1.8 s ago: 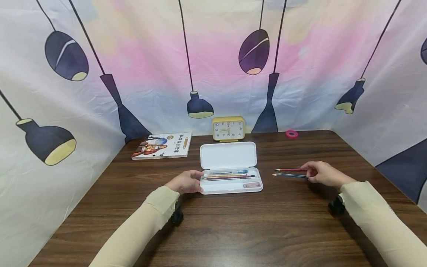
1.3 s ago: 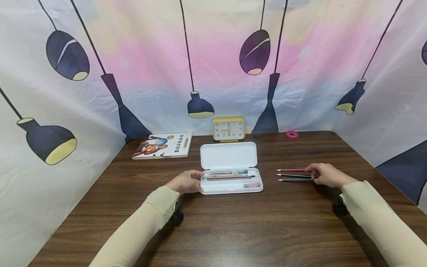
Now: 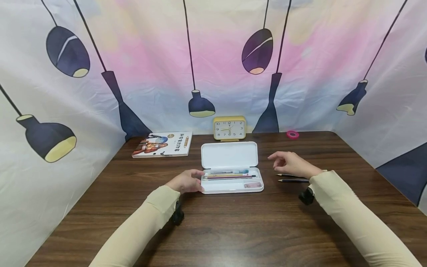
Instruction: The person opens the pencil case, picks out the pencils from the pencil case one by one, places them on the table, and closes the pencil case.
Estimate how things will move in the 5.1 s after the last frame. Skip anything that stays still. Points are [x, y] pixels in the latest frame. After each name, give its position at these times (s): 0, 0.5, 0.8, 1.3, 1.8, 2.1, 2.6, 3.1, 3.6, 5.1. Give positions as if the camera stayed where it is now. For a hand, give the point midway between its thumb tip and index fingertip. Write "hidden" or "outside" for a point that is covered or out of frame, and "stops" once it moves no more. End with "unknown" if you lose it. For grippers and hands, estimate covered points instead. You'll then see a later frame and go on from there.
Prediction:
yellow pencil: [229, 176] [229, 176] [229, 176] [229, 176] [229, 176] [229, 175] [230, 174] [232, 174] [238, 173] [261, 173]
right hand: [267, 164] [252, 167] [245, 169] [239, 172] [236, 173] [235, 172] [235, 172] [236, 168] [246, 167] [268, 168]

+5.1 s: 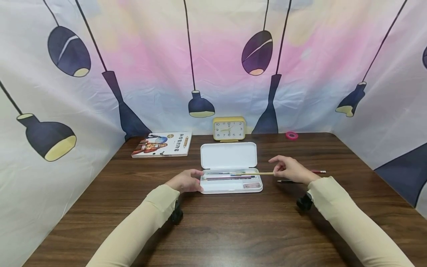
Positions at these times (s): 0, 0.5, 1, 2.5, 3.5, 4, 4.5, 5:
yellow pencil: [260, 174] [271, 175] [280, 175] [300, 184] [305, 201] [303, 190] [297, 184] [297, 185]
right hand: [267, 169] [280, 170] [291, 170] [312, 178] [294, 191] [291, 181] [287, 177] [280, 172]

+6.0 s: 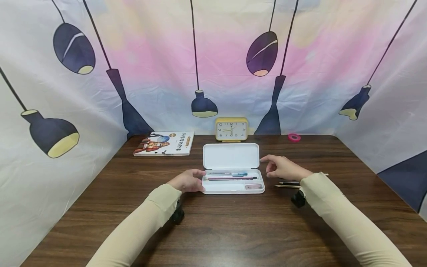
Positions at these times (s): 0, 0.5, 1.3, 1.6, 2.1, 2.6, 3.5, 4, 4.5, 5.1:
pink striped pencil with dark end: [232, 179] [232, 179] [232, 179] [232, 179] [231, 179] [231, 177] [239, 171] [250, 168] [262, 167] [275, 162]
right hand: [259, 169] [248, 169] [239, 172] [237, 173] [235, 174] [235, 173] [243, 168] [254, 165] [268, 164] [283, 160]

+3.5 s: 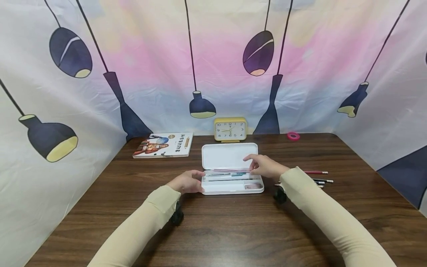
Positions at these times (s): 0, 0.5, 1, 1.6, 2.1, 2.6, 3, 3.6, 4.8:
pink striped pencil with dark end: [238, 171] [249, 168] [261, 166] [274, 161] [283, 161] [289, 165] [290, 167] stops
right hand: [242, 168] [253, 165] [267, 163] [282, 159] [290, 159] [297, 161] [295, 163] [286, 155] [259, 161]

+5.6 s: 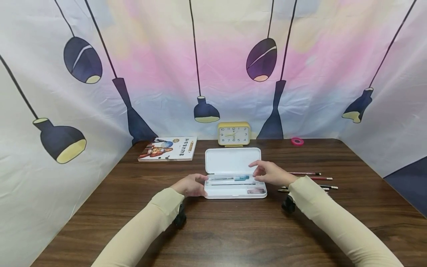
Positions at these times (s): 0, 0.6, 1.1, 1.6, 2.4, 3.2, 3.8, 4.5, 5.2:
blue striped pencil: [234, 185] [234, 185] [233, 183] [233, 182] [236, 177] [243, 177] [251, 176] [266, 180] [285, 183]
right hand: [247, 173] [240, 178] [238, 178] [239, 178] [241, 174] [248, 174] [257, 173] [271, 177] [290, 180]

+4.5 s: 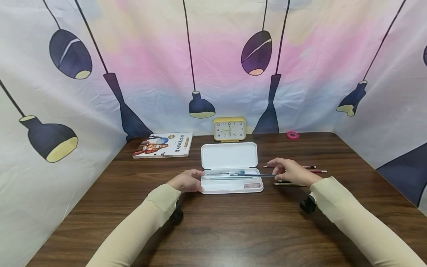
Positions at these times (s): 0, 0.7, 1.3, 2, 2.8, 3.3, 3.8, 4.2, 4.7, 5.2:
blue striped pencil: [262, 175] [281, 178] [291, 184] [298, 188] stops
right hand: [267, 172] [286, 174] [298, 180] [303, 185] [299, 177] [286, 170] [268, 169] [257, 169] [243, 172] [239, 174]

